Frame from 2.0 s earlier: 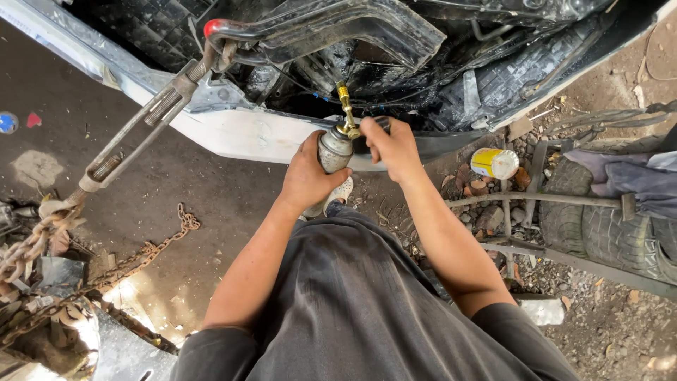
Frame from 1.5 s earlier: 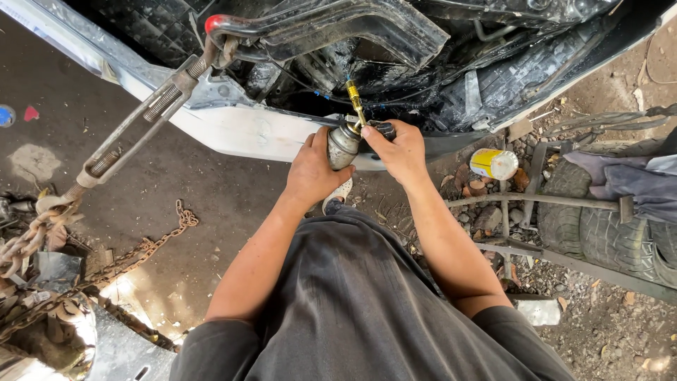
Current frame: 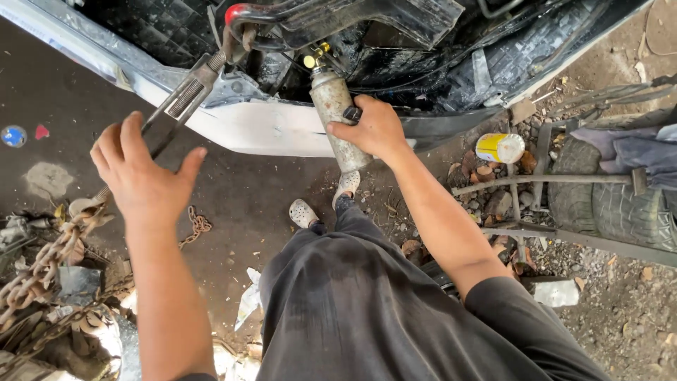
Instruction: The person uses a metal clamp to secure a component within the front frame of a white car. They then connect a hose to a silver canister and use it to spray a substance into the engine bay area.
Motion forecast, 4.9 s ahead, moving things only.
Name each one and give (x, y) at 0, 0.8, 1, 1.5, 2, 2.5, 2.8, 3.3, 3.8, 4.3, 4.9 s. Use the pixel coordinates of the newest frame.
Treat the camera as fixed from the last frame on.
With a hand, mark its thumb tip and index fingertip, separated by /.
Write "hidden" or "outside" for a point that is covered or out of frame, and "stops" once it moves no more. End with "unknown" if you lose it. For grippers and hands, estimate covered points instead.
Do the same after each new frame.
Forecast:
silver gas canister with brass torch head: (338, 120) (323, 134) (317, 128) (328, 134) (342, 139) (343, 137) (336, 142) (374, 134) (418, 113) (418, 99) (426, 90)
small black lighter: (352, 113) (338, 132) (331, 126) (343, 130) (357, 140) (353, 146) (362, 152) (400, 149) (434, 119) (434, 98) (473, 97)
left hand: (199, 144)/(140, 122) (147, 146)/(125, 137) (145, 146)/(123, 138) (141, 145)/(126, 139) (138, 149)/(121, 141) (313, 152)/(301, 136) (327, 139)/(309, 127) (374, 139)/(342, 110) (419, 107)/(399, 95) (411, 94)/(397, 93) (392, 87)/(384, 81)
right hand: (331, 129)/(356, 114) (316, 148)/(341, 129) (310, 142)/(336, 123) (320, 146)/(344, 129) (337, 151)/(358, 129) (339, 158)/(358, 133) (353, 160)/(360, 127) (394, 158)/(392, 115) (426, 130)/(424, 85) (426, 110)/(424, 73) (454, 98)/(467, 58)

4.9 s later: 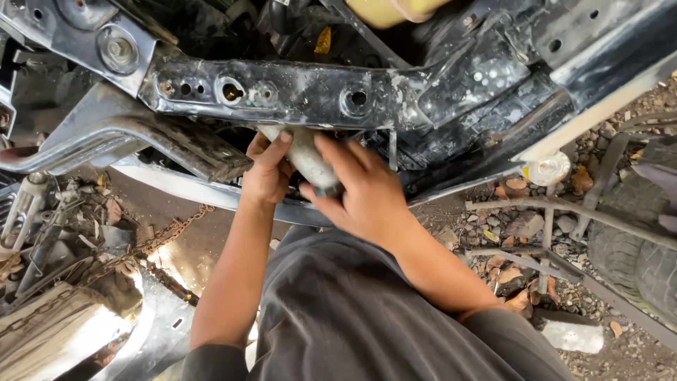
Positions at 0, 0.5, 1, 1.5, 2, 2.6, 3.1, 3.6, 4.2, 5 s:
silver gas canister with brass torch head: (307, 155) (300, 151) (292, 144) (296, 158) (311, 159) (311, 157) (313, 160) (292, 126) (310, 160) (299, 135)
small black lighter: (329, 192) (337, 238) (341, 215) (329, 214) hidden hidden hidden hidden hidden (303, 174)
left hand: (285, 136)/(287, 120) (283, 126)/(280, 114) (278, 122)/(282, 112) (285, 141)/(289, 124) (299, 140)/(301, 121) (302, 137)/(303, 118) (303, 138)/(304, 123) (300, 131)/(301, 120) (303, 135)/(301, 118) (296, 145)/(294, 130)
right hand: (305, 191)/(321, 139) (323, 216)/(324, 193) (332, 192)/(335, 180) (314, 201)/(317, 175) (288, 90)/(301, 75) (285, 88)/(295, 75) (275, 90)/(286, 76) (309, 133)/(308, 118) (275, 95)/(282, 87) (314, 179)/(302, 142)

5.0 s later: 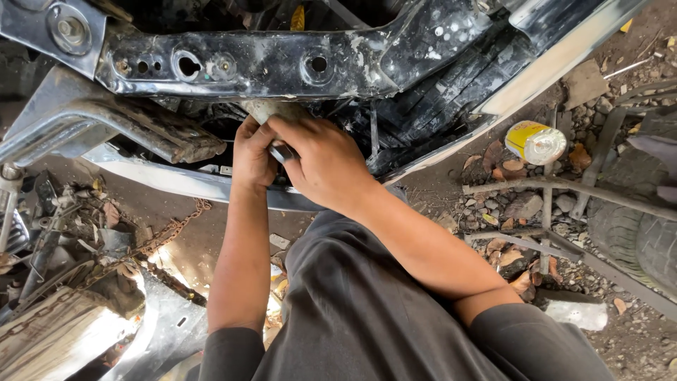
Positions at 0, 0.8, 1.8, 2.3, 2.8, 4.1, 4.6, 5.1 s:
silver gas canister with brass torch head: (277, 116) (283, 143) (266, 165) (234, 188) (231, 191) (244, 192) (241, 199) (227, 184)
small black lighter: (280, 151) hidden (280, 180) (253, 209) (252, 199) (262, 196) (257, 212) (237, 202)
left hand: (275, 126)/(272, 111) (295, 157)/(286, 131) (246, 152)/(263, 139) (228, 184)/(221, 157) (196, 170)/(202, 163) (180, 152)/(167, 131) (203, 155)/(191, 129) (187, 149)/(178, 127)
right hand: (293, 156)/(278, 118) (302, 176)/(300, 109) (270, 204)/(269, 148) (236, 219)/(246, 172) (230, 217)/(241, 172) (243, 212)/(253, 173) (242, 218)/(247, 175) (219, 200)/(240, 166)

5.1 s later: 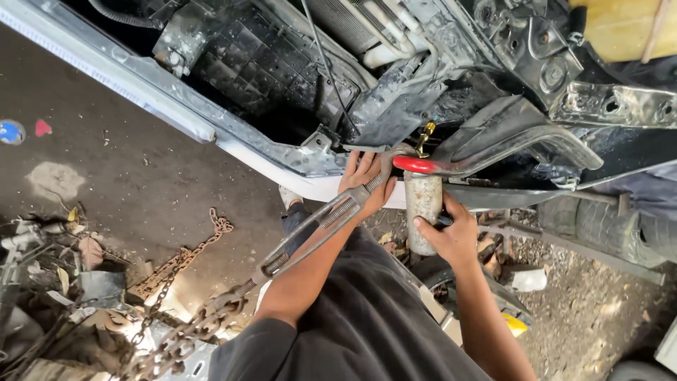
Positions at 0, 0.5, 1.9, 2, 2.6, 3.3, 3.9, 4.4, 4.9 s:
silver gas canister with brass torch head: (423, 206) (419, 202) (419, 184) (422, 186) (430, 192) (421, 178) (429, 186) (415, 201) (390, 187)
small black lighter: (443, 221) (438, 212) (426, 197) (429, 198) (439, 202) (431, 188) (438, 198) (431, 215) (403, 205)
left hand: (392, 176)/(392, 156) (395, 181)/(386, 173) (374, 170)/(371, 139) (374, 170)/(371, 139) (374, 170)/(370, 140) (375, 171)/(371, 140) (378, 171)/(376, 139) (378, 164)/(373, 139) (394, 186)/(383, 160)
right hand: (417, 220)/(436, 190) (412, 211)/(433, 184) (410, 205)/(426, 187) (413, 206)/(427, 187) (425, 210)/(436, 189) (417, 197)/(428, 181) (422, 206)/(436, 190) (411, 220)/(422, 192) (388, 206)/(403, 178)

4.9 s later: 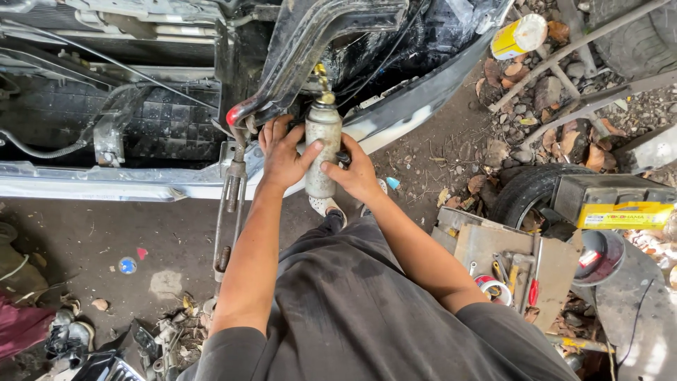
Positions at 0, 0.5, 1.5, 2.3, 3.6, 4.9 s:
silver gas canister with brass torch head: (323, 149) (320, 144) (336, 140) (333, 140) (345, 137) (346, 138)
small black lighter: (343, 158) (337, 145) (354, 143) (349, 144) (364, 140) (366, 140)
left hand: (323, 146)/(307, 130) (302, 131)/(304, 128) (303, 129)/(297, 113) (312, 130)/(305, 133) (327, 166)/(331, 160) (388, 235)/(377, 226)
right hand: (323, 167)/(332, 135) (313, 152)/(327, 133) (332, 147)/(343, 128) (328, 151)/(339, 128) (340, 144)/(352, 123) (342, 145)/(353, 121)

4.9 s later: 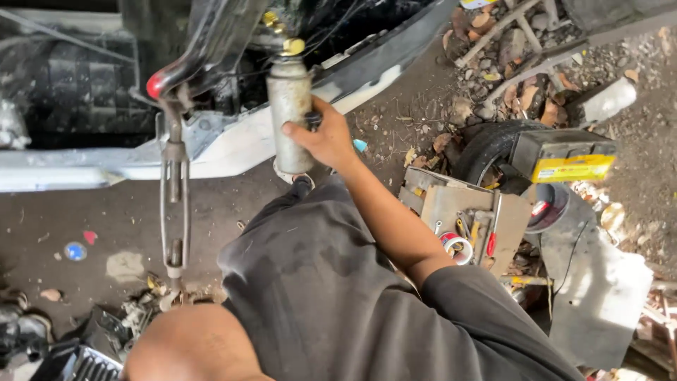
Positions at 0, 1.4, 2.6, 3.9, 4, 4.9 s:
silver gas canister with brass torch head: (291, 119) (297, 124) (294, 127) (320, 118) (316, 123) (298, 131)
small black lighter: (313, 119) (316, 127) (308, 132) (341, 119) (337, 123) (315, 135)
left hand: (319, 243)/(306, 233) (282, 137)/(242, 87) (282, 149)/(243, 90) (290, 153)/(245, 91) (290, 152)/(244, 90) (282, 150)/(243, 93)
right hand: (285, 127)/(297, 97) (291, 140)/(306, 107) (287, 145)/(305, 111) (316, 123)/(335, 102) (312, 128)/(328, 108) (291, 144)/(306, 114)

